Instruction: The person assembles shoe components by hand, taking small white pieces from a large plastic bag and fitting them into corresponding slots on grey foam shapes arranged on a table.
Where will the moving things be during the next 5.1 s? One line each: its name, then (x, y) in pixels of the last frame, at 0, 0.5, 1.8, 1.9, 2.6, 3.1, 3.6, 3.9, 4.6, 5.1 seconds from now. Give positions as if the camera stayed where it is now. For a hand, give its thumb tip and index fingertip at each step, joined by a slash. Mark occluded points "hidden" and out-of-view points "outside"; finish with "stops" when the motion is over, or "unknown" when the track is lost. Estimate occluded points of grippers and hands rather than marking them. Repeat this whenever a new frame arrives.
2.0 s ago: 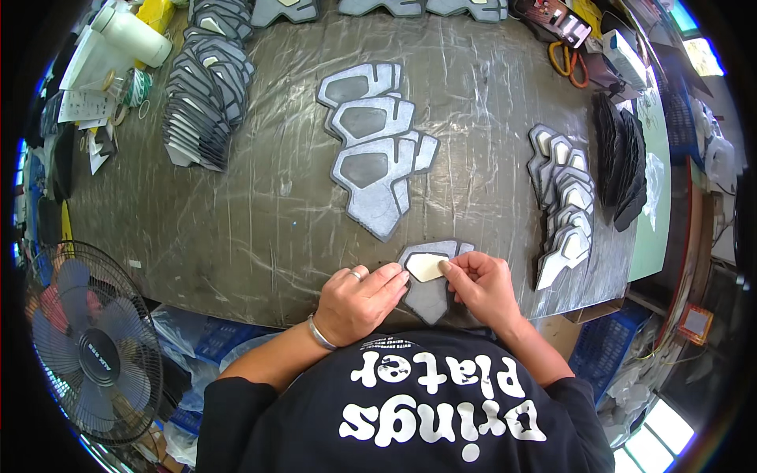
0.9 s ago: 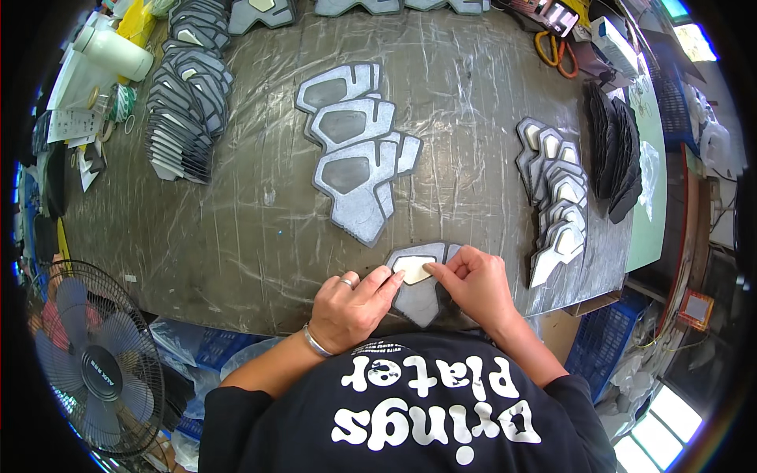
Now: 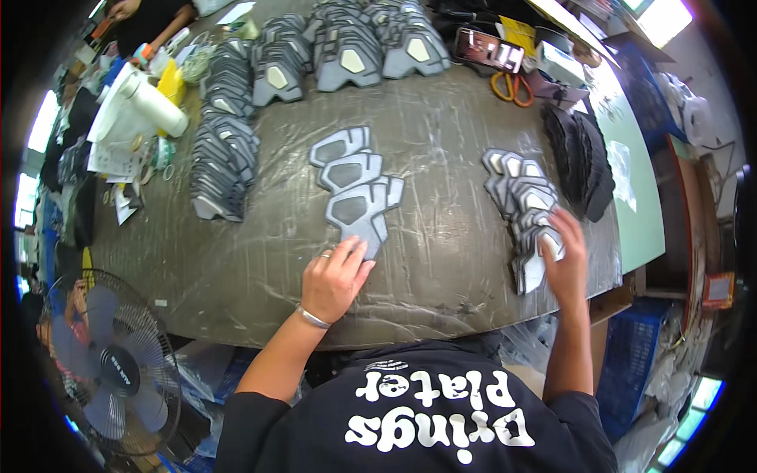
grey foam shoe piece: (358, 216) (353, 216) (376, 254) (376, 254) (376, 254) (376, 254) (376, 254) (366, 259) (373, 262) (375, 265)
white foam insert: hidden hidden (348, 301) (352, 285) (361, 264) (383, 271) (388, 259) (375, 255) stops
white foam insert: hidden hidden hidden hidden (363, 272) (349, 295) hidden hidden hidden hidden
left hand: (368, 268)/(362, 243) (358, 262)/(359, 247) (374, 282)/(381, 267) (345, 245)/(362, 236) (384, 274)/(369, 227) (377, 284)/(377, 270) (373, 290)/(375, 274) (367, 289)/(366, 272) stops
right hand: (536, 244)/(543, 221) (391, 259)/(386, 240) (422, 281)/(418, 269) (391, 313)/(390, 284) (390, 277)/(386, 262) (407, 271)/(399, 269) (406, 260)/(413, 269) (396, 253)/(406, 259) (397, 253)/(409, 257) (395, 252)/(411, 238)

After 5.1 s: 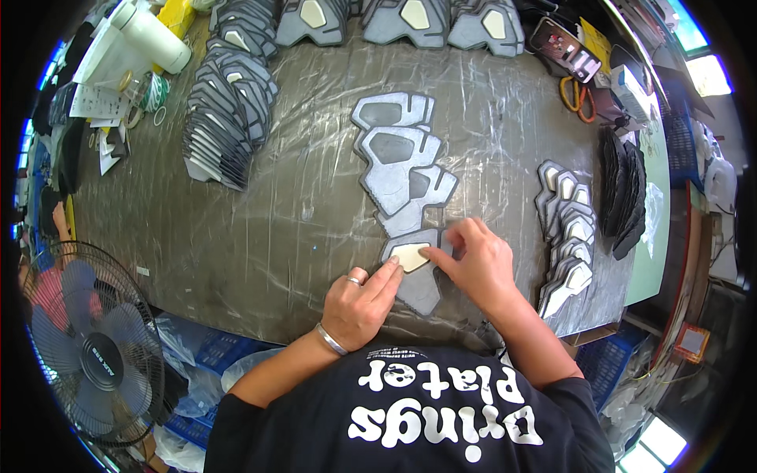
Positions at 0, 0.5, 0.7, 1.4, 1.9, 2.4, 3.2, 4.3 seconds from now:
grey foam shoe piece: (414, 272) (513, 294) (561, 286) (562, 208) stops
white foam insert: (410, 257) (505, 278) (563, 275) (565, 196) stops
grey foam shoe piece: (394, 161) (394, 161) (394, 161) (392, 202) (404, 239) (441, 267) (441, 267) (437, 275)
white foam insert: hidden (353, 238) (365, 217) (325, 199) (283, 180) (403, 303) (443, 265) (430, 258)
left hand: (385, 286)/(398, 271) (373, 226)/(363, 186) (379, 207)/(373, 173) (375, 246)/(381, 231) (306, 149)/(303, 148) (436, 315)/(431, 286) (422, 284)/(422, 273) (417, 306)/(422, 287)
right hand: (428, 251)/(448, 238) (522, 284)/(529, 265) (567, 290)/(585, 269) (469, 234)/(499, 188) (417, 264)/(426, 229) (476, 284)/(476, 270) (459, 266)/(455, 270) (446, 253)/(458, 259)

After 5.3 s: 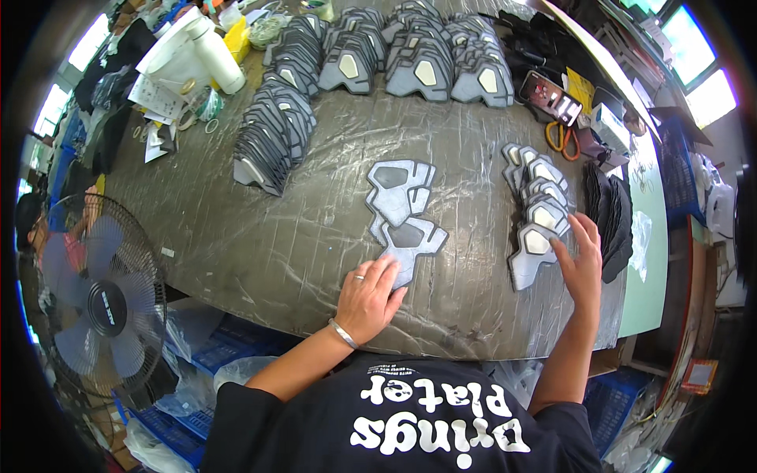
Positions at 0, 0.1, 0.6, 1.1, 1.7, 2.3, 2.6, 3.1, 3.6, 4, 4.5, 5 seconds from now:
grey foam shoe piece: (397, 188) (397, 188) (394, 188) (431, 82) (427, 167) (492, 159) (511, 172) (439, 263) (435, 257) stops
grey foam shoe piece: (408, 245) (403, 247) (410, 241) (413, 237) (416, 218) (458, 241) (373, 214) (337, 203) (342, 209) stops
left hand: (401, 289)/(396, 259) (402, 281)/(394, 251) (408, 271)/(397, 246) (410, 272)/(402, 245) (419, 237)/(393, 216) (438, 251)/(448, 253) (363, 235)/(372, 229) (340, 230)/(309, 204) (282, 342)/(279, 337) (294, 438)/(287, 432) (275, 409)/(253, 418) (266, 416)/(250, 418)
right hand: (544, 244)/(549, 226) (512, 229)/(520, 205) (420, 211)/(417, 205) (445, 92)/(448, 92) (451, 175)/(452, 169) (524, 157)/(520, 160) (543, 179)/(542, 178) (442, 305)/(439, 292) (430, 306)/(423, 297) (362, 326)/(351, 327) (385, 326)/(375, 325) (382, 324)/(373, 324)

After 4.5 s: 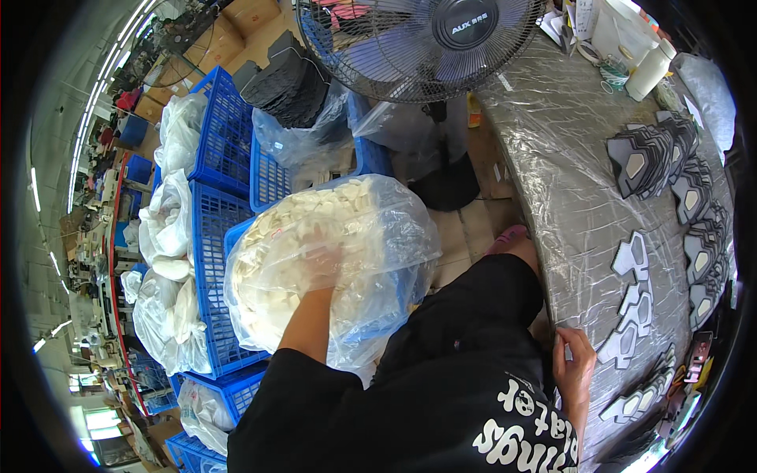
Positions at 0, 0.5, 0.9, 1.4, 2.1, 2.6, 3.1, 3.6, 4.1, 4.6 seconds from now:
white foam insert: hidden hidden hidden hidden hidden (505, 310) (594, 354) (588, 358) (598, 346) (598, 346)
bunch of white foam inserts: hidden hidden hidden hidden hidden (480, 316) (583, 348) (596, 335) hidden hidden
left hand: (342, 244)/(317, 224) (333, 239)/(321, 223) (316, 242)/(314, 223) (305, 247)/(306, 227) (318, 260)/(317, 250) (503, 311)/(515, 303) (599, 355)/(594, 352) (600, 351)/(602, 350) (584, 336)/(599, 340) (589, 337)/(599, 340)
right hand: (563, 339)/(562, 331) (560, 335)/(559, 327) (561, 334)/(559, 327) (544, 327)/(545, 320) (560, 325)/(559, 318) (534, 333)/(539, 313) (598, 373)/(607, 370) (598, 372)/(590, 373) (610, 356)/(600, 360) (604, 356)/(597, 363)

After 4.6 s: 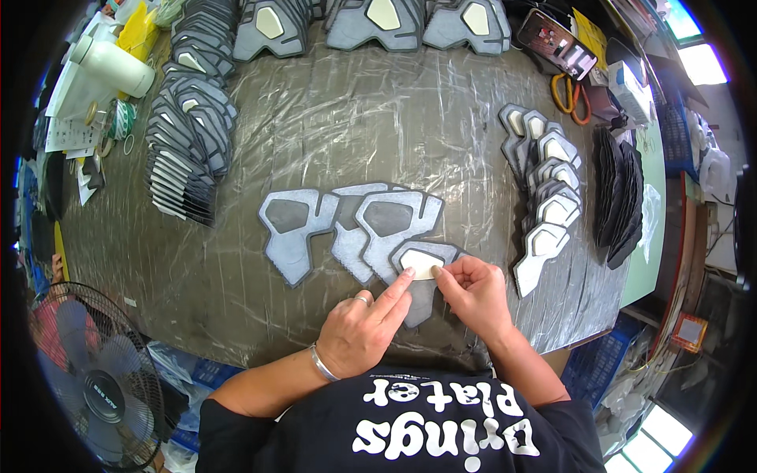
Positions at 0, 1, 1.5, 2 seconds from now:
grey foam shoe piece: (422, 279) (464, 291) (544, 273) (544, 273)
grey foam shoe piece: (393, 227) (393, 227) (398, 224) (421, 295)
white foam insert: (421, 265) (462, 277) (542, 263) (542, 263)
bunch of white foam inserts: hidden (360, 312) (354, 278) (325, 293)
left hand: (385, 315)/(400, 296) (373, 293)/(382, 276) (354, 274)/(353, 245) (346, 279)/(355, 260)
right hand: (437, 271)/(441, 281) (485, 287)/(491, 265) (432, 215)/(448, 180) (453, 277)/(456, 257)

